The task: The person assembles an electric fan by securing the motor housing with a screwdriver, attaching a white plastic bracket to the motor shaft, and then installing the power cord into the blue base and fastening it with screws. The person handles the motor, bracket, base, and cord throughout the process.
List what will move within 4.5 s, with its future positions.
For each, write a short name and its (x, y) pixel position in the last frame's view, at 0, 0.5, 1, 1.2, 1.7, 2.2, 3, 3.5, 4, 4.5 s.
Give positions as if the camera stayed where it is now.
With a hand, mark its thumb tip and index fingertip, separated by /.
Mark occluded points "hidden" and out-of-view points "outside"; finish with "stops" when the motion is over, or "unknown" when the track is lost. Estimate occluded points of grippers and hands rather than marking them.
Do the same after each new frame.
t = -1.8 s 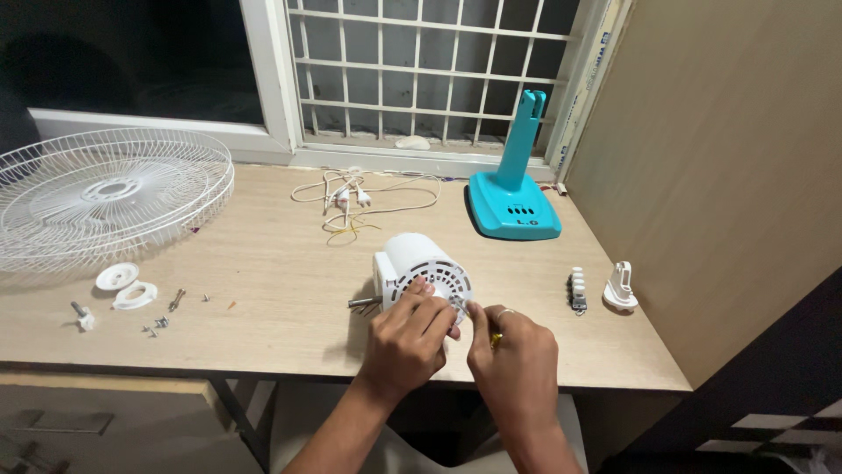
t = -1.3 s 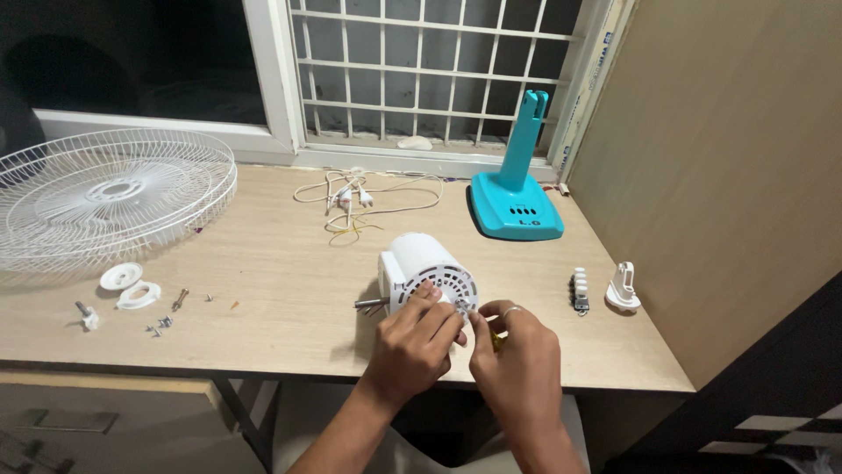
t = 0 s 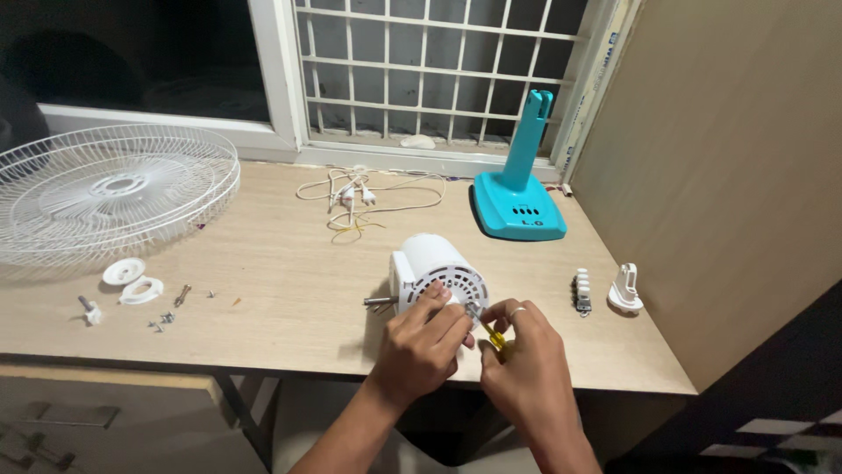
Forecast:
white fan motor housing: (437, 278) (437, 277) (433, 276) (432, 275) (436, 278) (435, 278) (436, 275) (433, 275) (431, 272) (420, 254)
yellow screwdriver: (495, 337) (499, 340) (495, 337) (497, 340) (493, 344) (495, 344) (489, 333) (500, 344) (492, 349) (546, 320)
left hand: (469, 325)/(463, 323) (470, 327)/(462, 326) (470, 329)/(461, 326) (470, 332)/(463, 326) (469, 332)/(465, 328) (475, 339)/(468, 336) (475, 338)/(470, 332) (475, 336)/(467, 334) (456, 323)/(455, 320) (414, 200)/(426, 199)
right hand: (486, 343)/(488, 320) (485, 330)/(491, 320) (477, 327)/(492, 324) (482, 334)/(491, 328) (472, 344)/(487, 324) (481, 341)/(484, 334) (487, 333)/(487, 340) (484, 339)/(486, 325) (482, 320)/(469, 327) (530, 321)/(536, 304)

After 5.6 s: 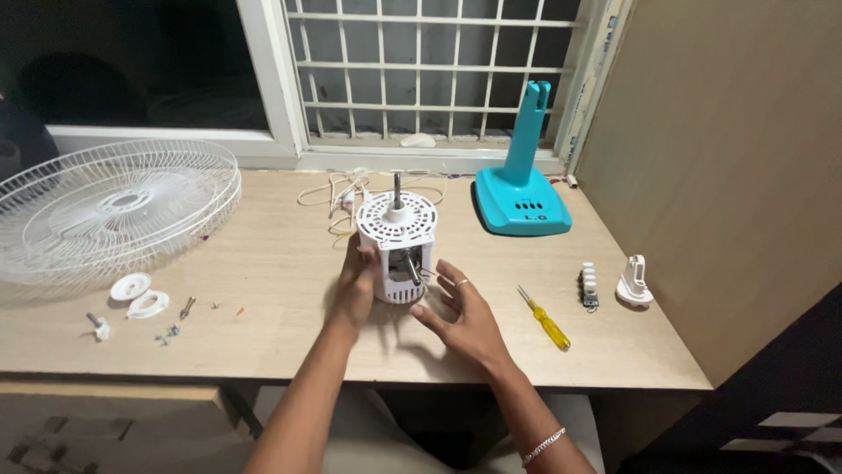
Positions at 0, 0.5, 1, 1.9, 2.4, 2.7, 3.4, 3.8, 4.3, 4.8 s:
white plastic bracket: (633, 283) (633, 283) (633, 283) (633, 283) (633, 283) (630, 276) (626, 263) (576, 251) (543, 272) (509, 294)
left hand: (366, 245)/(368, 223) (405, 266)/(367, 233) (397, 267)/(353, 234) (430, 295)/(354, 239) stops
right hand: (414, 311)/(441, 262) (414, 319)/(436, 269) (419, 314)/(437, 272) (464, 305)/(462, 303) (504, 298)/(508, 282) (613, 285)/(641, 259) (608, 276)/(607, 267) (559, 273)/(563, 256) (484, 283)/(483, 267) (442, 263)/(447, 237)

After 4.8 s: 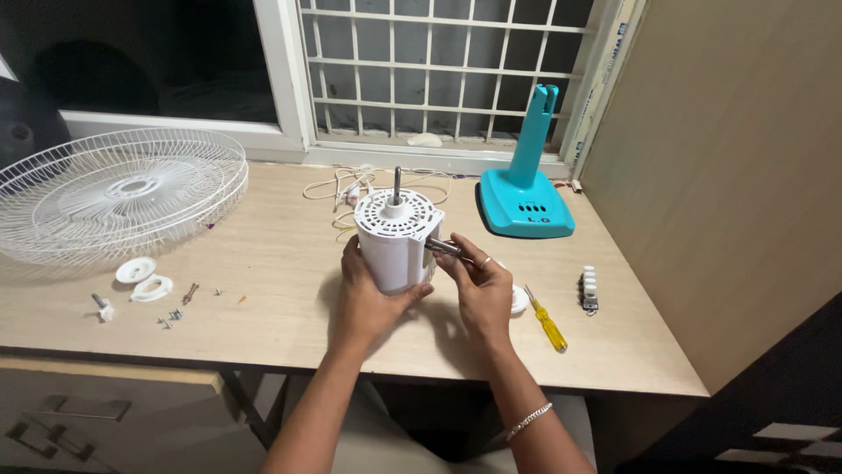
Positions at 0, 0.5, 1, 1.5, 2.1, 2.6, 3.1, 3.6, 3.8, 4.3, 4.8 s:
white plastic bracket: (517, 299) (517, 299) (517, 299) (517, 299) (517, 299) (517, 299) (510, 286) (482, 260) (479, 264) (476, 263) (492, 262)
right hand: (447, 262)/(453, 237) (459, 252)/(457, 235) (440, 263)/(438, 254) (442, 266)/(433, 255) (443, 280)/(432, 256) (439, 284)/(431, 261) (493, 280)/(507, 263) (495, 257)/(492, 245) (494, 262)/(490, 243) (487, 258)/(487, 249) (476, 265)/(491, 253)

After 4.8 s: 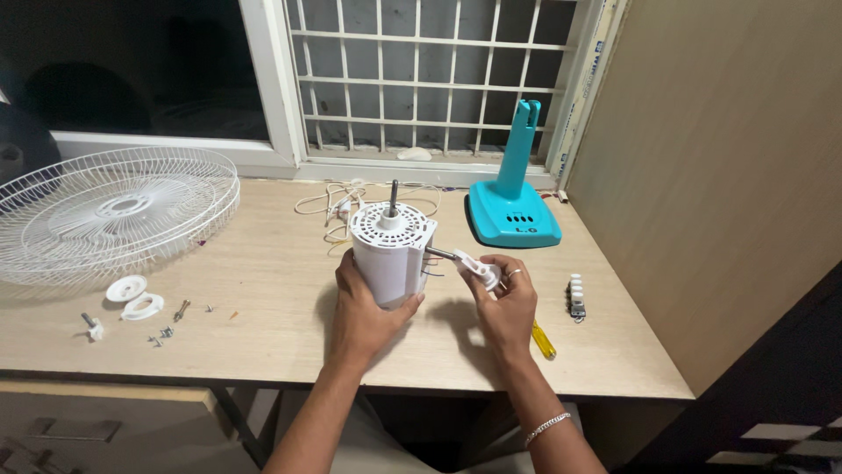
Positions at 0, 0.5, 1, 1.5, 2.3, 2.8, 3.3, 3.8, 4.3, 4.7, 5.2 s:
white plastic bracket: (479, 270) (469, 268) (465, 268) (451, 263) (446, 262) (448, 262) (445, 265) (449, 265) (447, 263) (450, 267) (456, 269)
right hand: (465, 273)/(479, 261) (468, 278)/(479, 251) (464, 270)/(479, 244) (457, 274)/(468, 237) (452, 282)/(464, 246) (454, 280)/(472, 244) (450, 284)/(470, 250) (452, 286)/(474, 244) (457, 285)/(467, 248) (451, 289)/(469, 255) (463, 290)/(480, 248)

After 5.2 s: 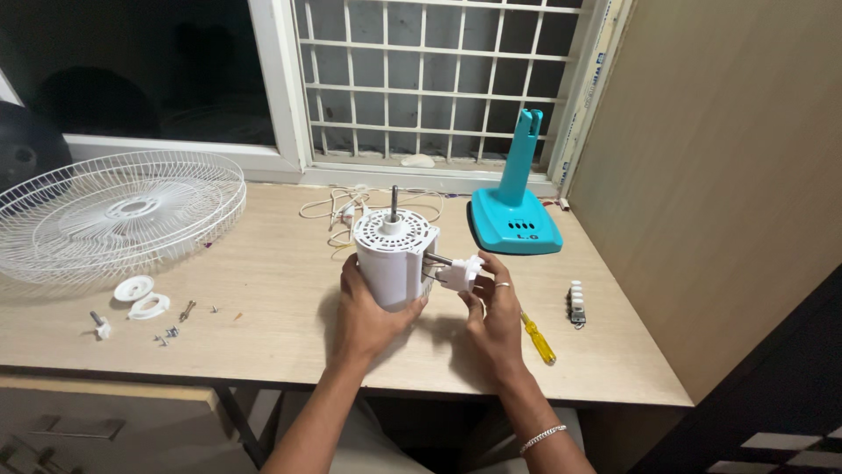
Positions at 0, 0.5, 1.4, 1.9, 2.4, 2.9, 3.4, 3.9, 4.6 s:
white plastic bracket: (459, 274) (464, 278) (496, 287) (482, 279) (480, 269) (461, 267) (452, 270) (453, 283) (450, 274)
right hand: (466, 295)/(483, 253) (465, 298)/(473, 267) (475, 295)/(486, 263) (462, 291)/(486, 239) (460, 283)/(493, 229) (450, 283)/(475, 238) (461, 299)/(481, 253) (478, 304)/(480, 269) (464, 293)/(480, 266)

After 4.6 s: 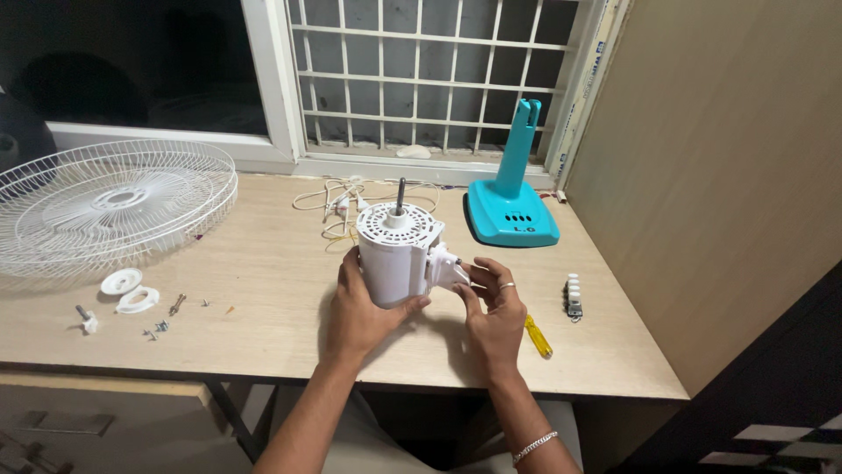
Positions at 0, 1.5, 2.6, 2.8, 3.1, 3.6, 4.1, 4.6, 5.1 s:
white fan motor housing: (396, 254) (402, 256) (472, 225) (473, 219) (478, 215) (586, 218) stops
white plastic bracket: (446, 267) (459, 285) (501, 256) (502, 252) (505, 253) (544, 244) stops
blue fan base: (512, 208) (512, 208) (512, 208) (512, 208) (512, 208) (399, 197) (419, 205) (453, 241) (454, 241)
left hand: (429, 303)/(356, 248) (424, 304)/(362, 249) (477, 267)/(441, 220) (477, 262)/(448, 210) (472, 263)/(438, 215) (435, 258)/(413, 218) (434, 265)/(419, 228) (422, 259)/(406, 244) (438, 265)/(402, 248)
right hand: (461, 286)/(477, 260) (435, 301)/(475, 252) (481, 287)/(498, 245) (481, 283)/(503, 241) (488, 279)/(514, 237) (518, 279)/(562, 238) (480, 260)/(494, 236) (479, 253)/(509, 276) (479, 253)/(503, 265)

